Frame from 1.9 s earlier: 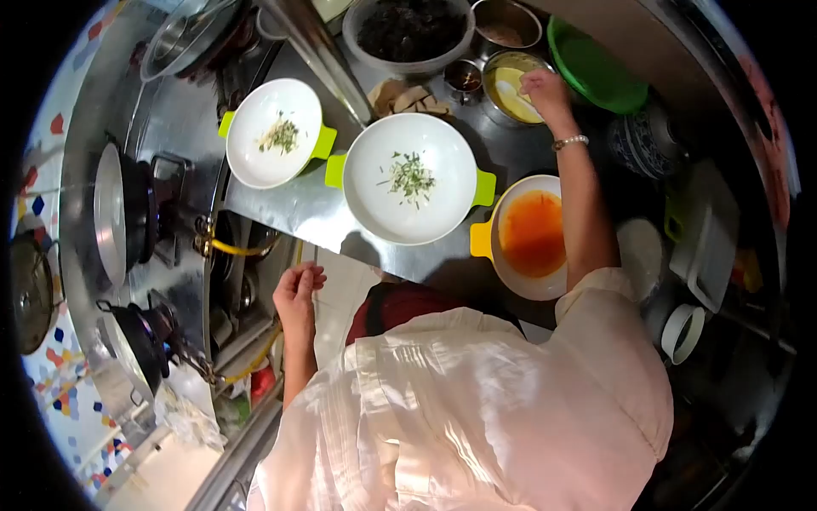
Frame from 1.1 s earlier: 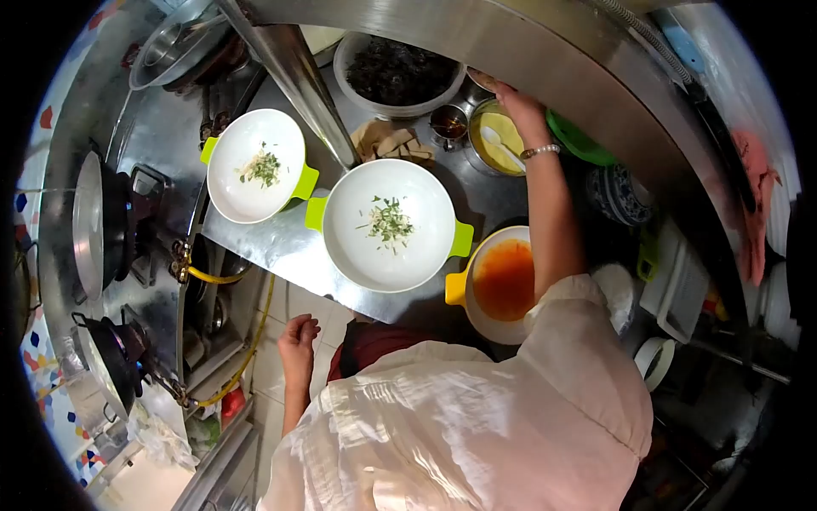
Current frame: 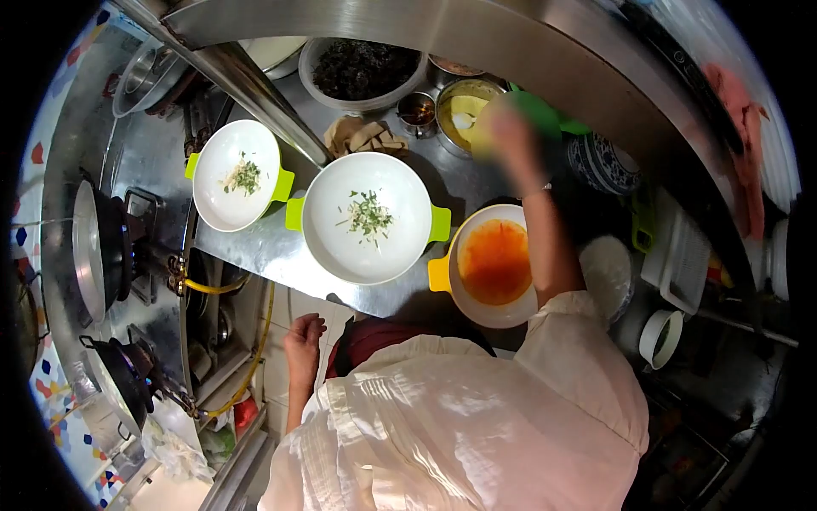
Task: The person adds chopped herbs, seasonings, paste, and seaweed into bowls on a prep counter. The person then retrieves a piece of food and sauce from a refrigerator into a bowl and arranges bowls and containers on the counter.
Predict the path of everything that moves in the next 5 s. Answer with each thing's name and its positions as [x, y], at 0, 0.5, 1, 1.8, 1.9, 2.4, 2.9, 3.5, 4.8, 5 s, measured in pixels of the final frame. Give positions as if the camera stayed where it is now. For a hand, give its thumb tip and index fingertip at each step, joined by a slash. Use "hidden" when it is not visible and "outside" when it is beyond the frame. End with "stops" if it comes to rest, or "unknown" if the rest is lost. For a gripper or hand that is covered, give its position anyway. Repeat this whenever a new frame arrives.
white plastic spoon: [472, 123] [474, 139] [482, 139] [512, 134] [512, 135] [454, 156] [492, 124] [476, 133] [488, 135] [478, 139]
left hand: [316, 323]/[318, 317] [322, 321]/[324, 315] [324, 316]/[327, 311] [323, 317]/[326, 312] [323, 318]/[326, 313] [323, 324]/[326, 316] [321, 328]/[324, 323] [322, 322]/[324, 317] [286, 331]/[289, 327] [291, 330]/[294, 327]
right hand: [489, 117]/[488, 113] [498, 141]/[497, 137] [492, 138]/[490, 135] [525, 138]/[523, 132] [526, 138]/[524, 134] [484, 159]/[479, 153] [507, 128]/[506, 124] [487, 131]/[486, 130] [498, 135]/[501, 133] [485, 139]/[488, 138]

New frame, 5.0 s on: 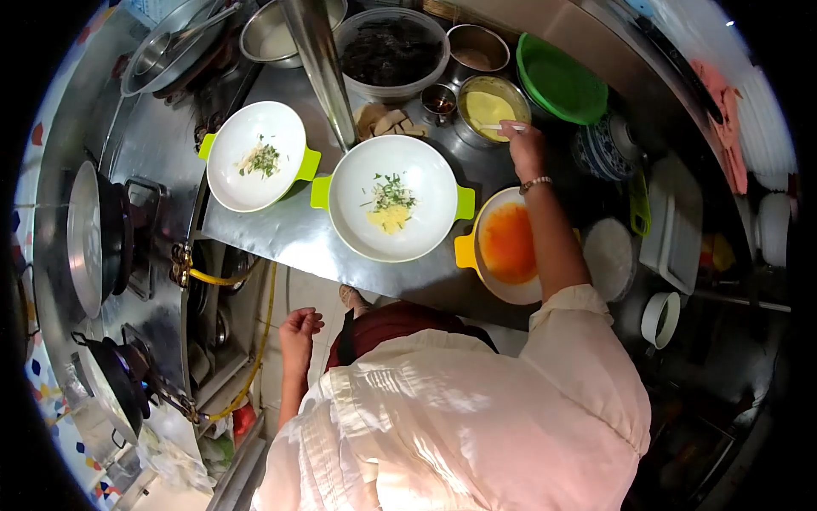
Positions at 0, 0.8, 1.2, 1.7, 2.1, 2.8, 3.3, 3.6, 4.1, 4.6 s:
white plastic spoon: [497, 126] [499, 130] [274, 157] [497, 119] stops
small steel oil cup: [438, 101] [438, 101] [438, 101] [438, 101] [438, 101] [410, 132] [277, 174] [267, 155] [337, 167] [424, 185]
small metal spoon: hidden hidden hidden hidden hidden [404, 143] [278, 180] [239, 167] [307, 179] [363, 197]
left hand: [312, 314]/[314, 312] [316, 309]/[319, 305] [302, 321]/[307, 317] [315, 306]/[318, 303] [350, 238]/[344, 234] [356, 188]/[352, 176] [263, 198]/[261, 199] [224, 185]/[225, 184] [287, 197]/[285, 195] [341, 216]/[341, 219]
right hand: [504, 126]/[504, 126] [524, 133]/[515, 133] [298, 155]/[294, 146] [519, 130]/[516, 132] [450, 134]/[455, 129] [432, 160]/[428, 168] [311, 193]/[318, 191] [292, 170]/[298, 176] [365, 188]/[368, 188] [432, 211]/[431, 215]

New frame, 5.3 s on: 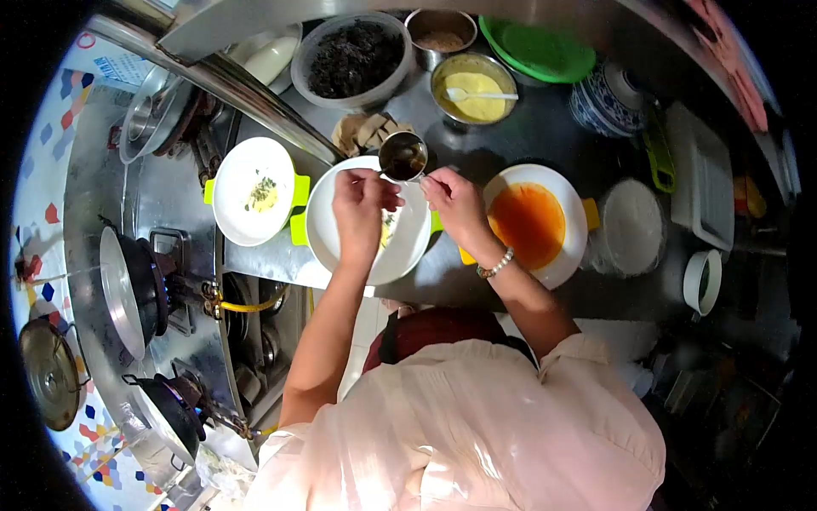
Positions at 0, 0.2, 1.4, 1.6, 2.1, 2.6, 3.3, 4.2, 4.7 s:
small steel oil cup: [402, 157] [411, 124] [416, 97] stops
small metal spoon: [389, 169] [404, 133] hidden hidden hidden hidden hidden hidden hidden
clump of dried seaweed: hidden hidden hidden hidden hidden [354, 68] [367, 107] [311, 214] [329, 196]
left hand: [376, 173]/[375, 176] [399, 153]/[377, 142] [359, 265]/[362, 257] [340, 281]/[344, 274] [334, 303]/[339, 298] [318, 331]/[324, 326] [308, 269]/[314, 264] [290, 217]/[289, 213] [242, 203]/[242, 198]
right hand: [426, 182]/[428, 186] [425, 147]/[426, 157] [546, 217]/[545, 219] [542, 209]/[541, 213] [422, 135]/[420, 133] [351, 80]/[346, 67] [362, 101]/[351, 95] [306, 212]/[309, 209] [317, 196]/[322, 195]

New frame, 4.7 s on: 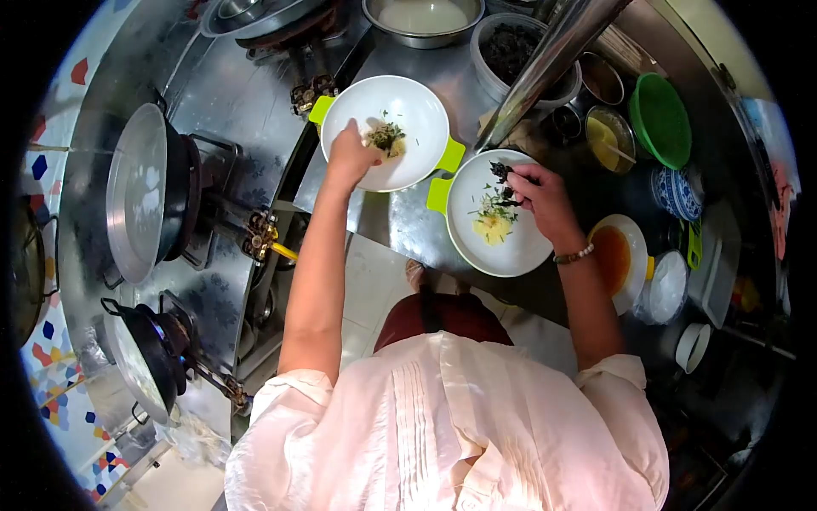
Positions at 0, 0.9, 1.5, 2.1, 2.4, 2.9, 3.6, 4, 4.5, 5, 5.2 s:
clump of dried seaweed: [504, 179] [539, 223] [552, 218] [528, 215] [500, 212] [527, 216] [549, 228] [499, 208] stops
left hand: [372, 140]/[370, 134] [488, 207]/[493, 203] [476, 227]/[475, 226] [516, 226]/[516, 219] [450, 159]/[451, 160] [463, 182]/[466, 179] [525, 230]/[520, 220] [538, 241]/[540, 233] [567, 288]/[560, 286] [594, 288]/[592, 283] [593, 285]/[590, 281]
right hand: [512, 177]/[509, 177] [550, 205]/[543, 201] [560, 215]/[548, 207] [536, 210]/[531, 207] [544, 199]/[537, 190] [539, 217]/[531, 209] [577, 230]/[569, 226] [590, 99]/[580, 91] [627, 289]/[619, 291] [668, 321]/[667, 320] [657, 312]/[655, 304]

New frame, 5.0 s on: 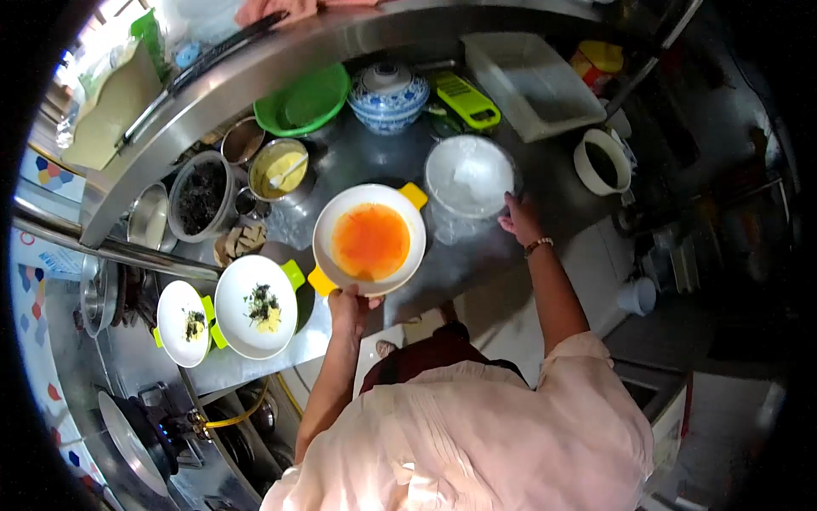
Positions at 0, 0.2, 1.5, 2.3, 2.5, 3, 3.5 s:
yellow-handled bowl of orange sauce: [369, 240] [366, 237] [350, 214] stops
plastic-lined white bowl: [470, 178] [465, 179] [451, 167] stops
left hand: [356, 283]/[360, 278] [351, 282]/[356, 278] [566, 2]/[551, 3] outside [529, 6]/outside [708, 128]/[623, 66] outside/[426, 499]
right hand: [511, 195]/[516, 192] [493, 202]/[488, 196] outside unknown

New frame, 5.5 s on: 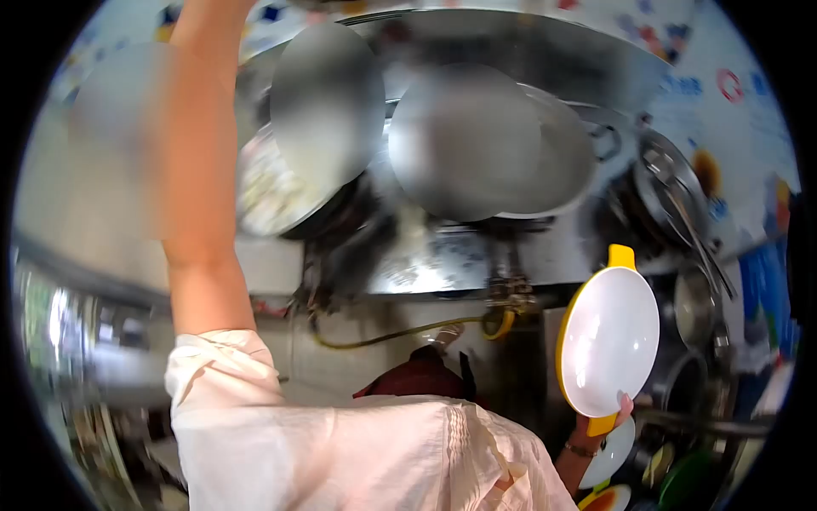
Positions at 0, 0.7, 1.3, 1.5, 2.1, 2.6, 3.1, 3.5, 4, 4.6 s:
empty yellow-handled bowl: [610, 340] [430, 367] [367, 384] [367, 390] [378, 401] [380, 399] [395, 411] [429, 436] outside outside
left hand: outside [214, 317]/[212, 311] [210, 291]/[211, 291] [277, 319]/[284, 324] [300, 324]/[306, 329] [304, 325]/[311, 329] [301, 324]/[309, 327] [288, 334]/[291, 336] [493, 493]/[506, 485] outside
right hand: [623, 401]/[618, 374] [466, 422]/[455, 390] [383, 445]/[393, 415] [383, 452]/[394, 422] [390, 463]/[402, 433] [395, 461]/[406, 430] [412, 471]/[421, 441] [458, 482]/[457, 452] outside/[536, 510] outside

